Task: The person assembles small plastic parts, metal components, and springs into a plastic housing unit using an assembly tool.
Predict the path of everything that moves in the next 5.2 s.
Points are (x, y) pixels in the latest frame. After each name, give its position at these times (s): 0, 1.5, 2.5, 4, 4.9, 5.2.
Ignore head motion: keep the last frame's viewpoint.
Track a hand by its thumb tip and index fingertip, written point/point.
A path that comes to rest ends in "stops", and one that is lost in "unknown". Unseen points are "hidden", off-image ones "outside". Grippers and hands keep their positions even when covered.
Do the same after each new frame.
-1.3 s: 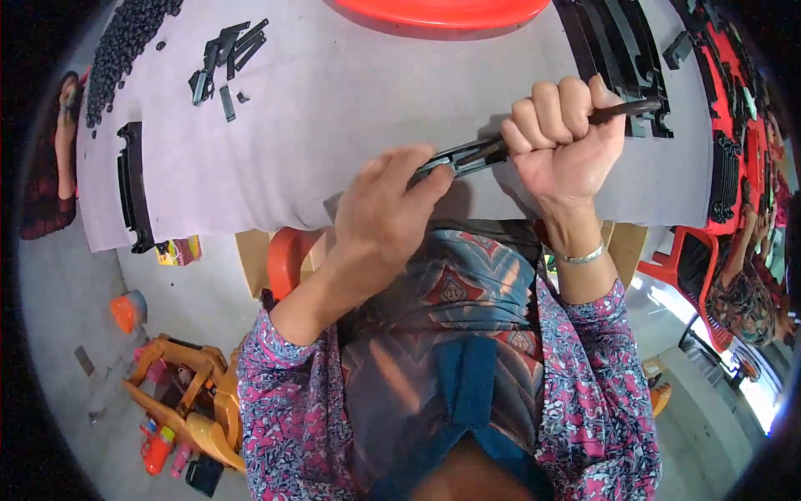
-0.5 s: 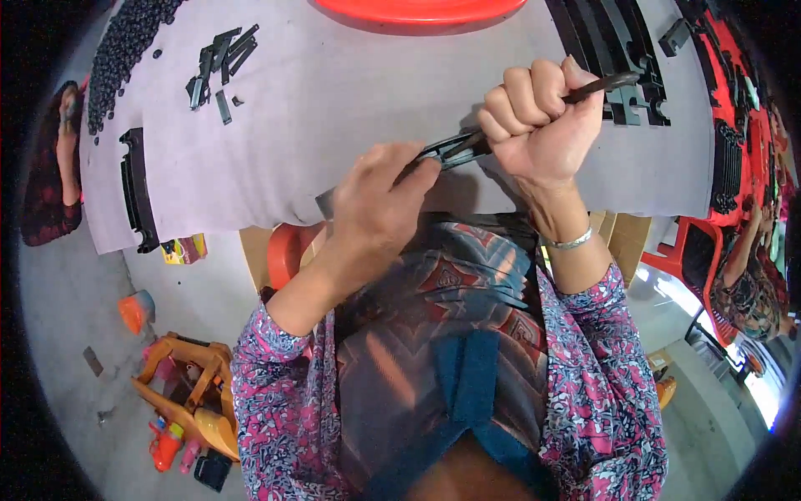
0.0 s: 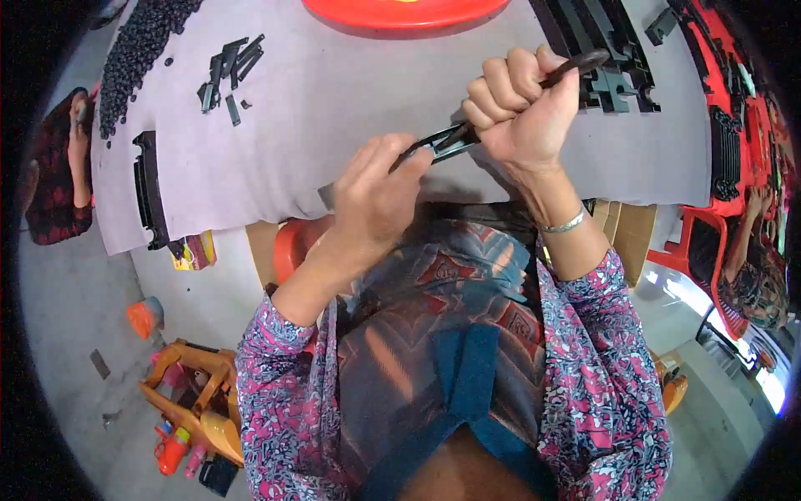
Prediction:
long black plastic housing: (419, 153) (393, 157) (165, 175) (157, 189) stops
left hand: (414, 169)/(423, 154) (397, 165)/(393, 136) (178, 181)/(158, 177) (326, 153)/(316, 138) (458, 221)/(428, 230) (469, 239)/(444, 239)
right hand: (547, 41)/(536, 99) (515, 54)/(521, 50) (477, 107)/(482, 108) (471, 110)/(477, 110) (462, 109)/(468, 106) (454, 121)/(456, 118)

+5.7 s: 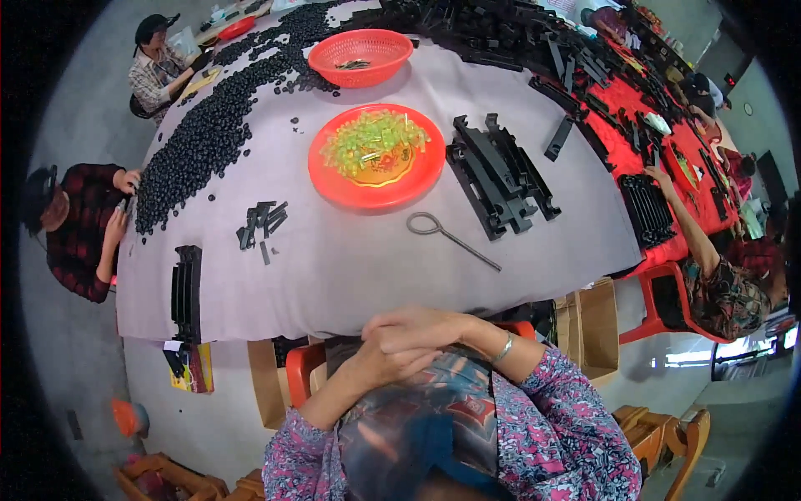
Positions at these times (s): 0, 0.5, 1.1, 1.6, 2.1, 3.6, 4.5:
long black plastic housing: (489, 163) (489, 163) (489, 163) (490, 159) (483, 162) (392, 272) (390, 267)
left hand: (436, 358)/(439, 351) (443, 360)/(450, 349) (382, 303)/(385, 293) (374, 292)/(374, 282) (377, 295)/(376, 282) (358, 290)/(357, 267) (365, 286)/(355, 255)
right hand: (380, 346)/(370, 343) (390, 375)/(378, 371) (481, 222)/(486, 221) (506, 192)/(513, 180) (512, 201)/(515, 198) (435, 270)/(438, 246) (438, 271)/(444, 250)

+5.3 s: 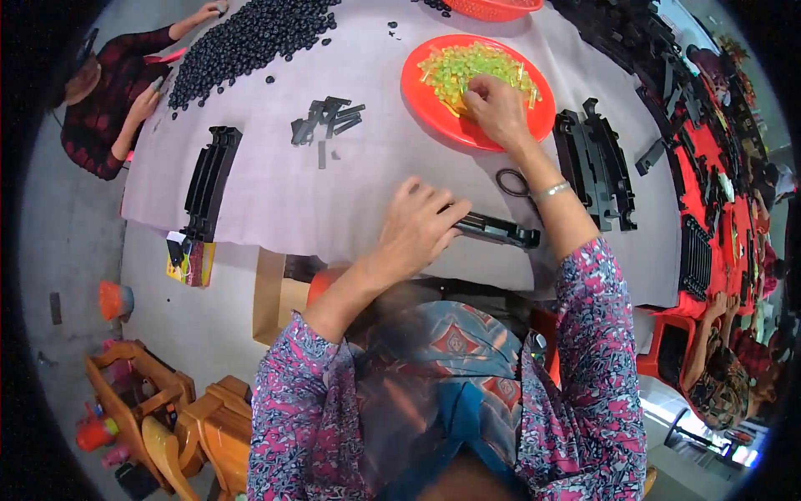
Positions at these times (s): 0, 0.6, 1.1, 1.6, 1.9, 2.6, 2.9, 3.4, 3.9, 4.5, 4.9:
metal rod tool with loop handle: (528, 197) (528, 197) (528, 197) (528, 197) (528, 197) (528, 197) (528, 197) (539, 208) (537, 207) (554, 206) (534, 209)
long black plastic housing: (473, 223) (457, 234) (457, 239) (450, 237) (453, 239) (449, 237) (449, 238) (458, 242) stops
small green vial: hidden (474, 115) (472, 239) (457, 235) (458, 236) (452, 234) (452, 233) (460, 238) stops
left hand: (454, 232)/(465, 206) (442, 240)/(454, 215) (442, 248)/(453, 214) (444, 249)/(455, 212) (444, 250)/(456, 215) (439, 245)/(453, 218) (439, 246)/(451, 223) (444, 253)/(451, 221) (446, 250)/(451, 225) stops
right hand: (466, 92)/(470, 87) (488, 125)/(482, 121) (492, 246)/(490, 232) (478, 240)/(476, 230) (475, 241)/(475, 228) (461, 232)/(468, 225) (463, 234)/(469, 225) (532, 203)/(540, 194) (530, 200)/(527, 194) (607, 151)/(573, 194) (570, 169)/(538, 218)

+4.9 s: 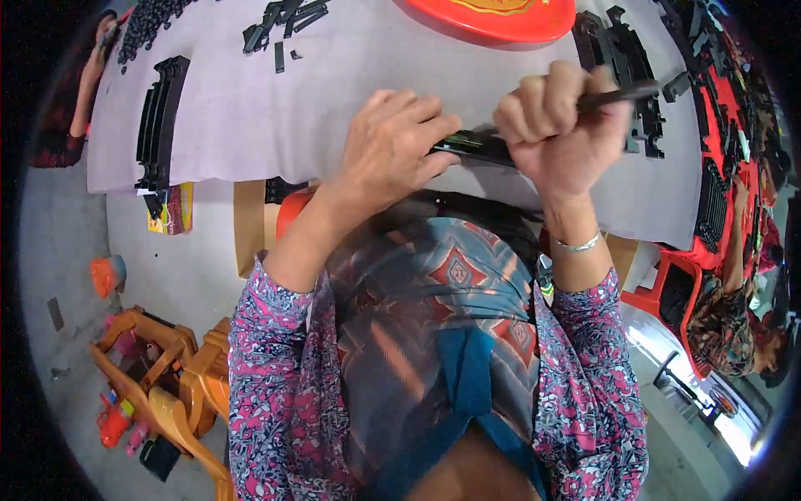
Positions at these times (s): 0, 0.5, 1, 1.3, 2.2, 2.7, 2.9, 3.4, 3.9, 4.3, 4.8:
metal rod tool with loop handle: (563, 109) (538, 112) (534, 121) (594, 101) (558, 90) (544, 103) (549, 104) (569, 109) stops
small flat black strip: (279, 58) (279, 58) (279, 58) (279, 58) (279, 58) hidden hidden hidden hidden (471, 117) (469, 119)
left hand: (449, 160)/(452, 127) (443, 158)/(447, 125) (443, 158)/(449, 126) (447, 160)/(448, 127) (353, 83)/(343, 59) (267, 71)/(261, 49) (261, 67)/(259, 50) (262, 64)/(265, 45) (430, 122)/(461, 110) (444, 125)/(463, 112) (444, 121)/(451, 111)
right hand: (612, 67)/(568, 121) (580, 62)/(553, 128) (549, 69)/(532, 134) (645, 62)/(610, 110) (532, 73)/(545, 76) (514, 83)/(531, 69) (514, 85)/(528, 71) (539, 72)/(545, 72) (468, 95)/(461, 125) (475, 103)/(468, 123) (487, 111)/(477, 111)

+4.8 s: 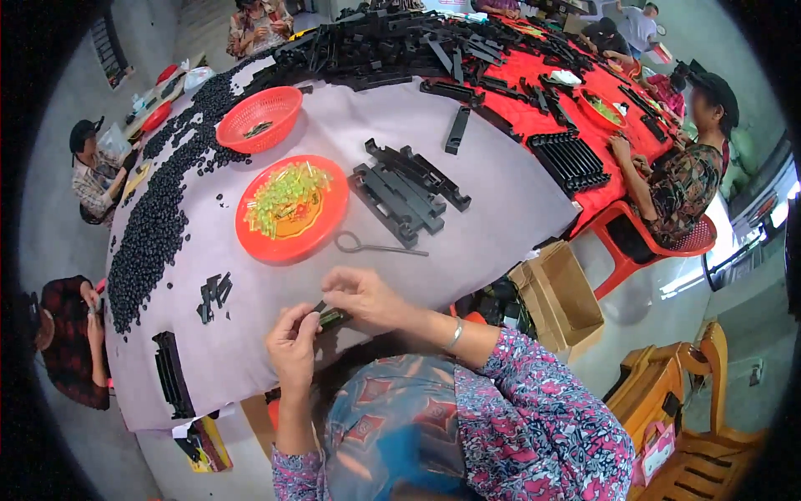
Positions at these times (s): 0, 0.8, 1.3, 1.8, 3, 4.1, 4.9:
small flat black strip: (319, 307) (321, 315) (335, 284) (335, 310) (326, 318) stops
left hand: (312, 316)/(313, 308) (316, 323)/(313, 313) (325, 327)/(304, 298) (340, 328)/(327, 314) (341, 332)/(324, 304) (338, 332)/(322, 306) (326, 325)/(326, 305)
right hand: (325, 296)/(325, 298) (329, 305)/(331, 305) (353, 271)/(356, 272) (356, 293)/(361, 290) (353, 302)/(359, 300) stops

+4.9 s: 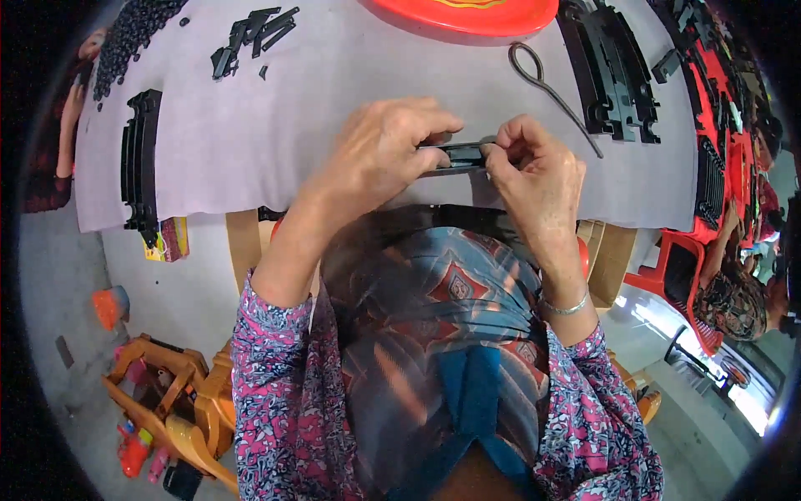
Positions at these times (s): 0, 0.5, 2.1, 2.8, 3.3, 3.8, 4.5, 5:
small flat black strip: (466, 152) (466, 151) (462, 152) (468, 148) (464, 147) (463, 155) (456, 155) (450, 156)
left hand: (436, 151)/(451, 122) (438, 152)/(449, 125) (429, 149)/(451, 128) (438, 154)/(458, 138) (430, 177)/(453, 161) (435, 171)/(455, 158) (431, 177)/(443, 159) (428, 176)/(443, 156)
right hand: (497, 147)/(506, 147) (493, 150)/(506, 150) (489, 151)/(500, 152) (494, 146)/(502, 146) (490, 147)/(501, 148) (475, 175)/(473, 159) (469, 174)/(465, 162) (470, 173)/(457, 159)

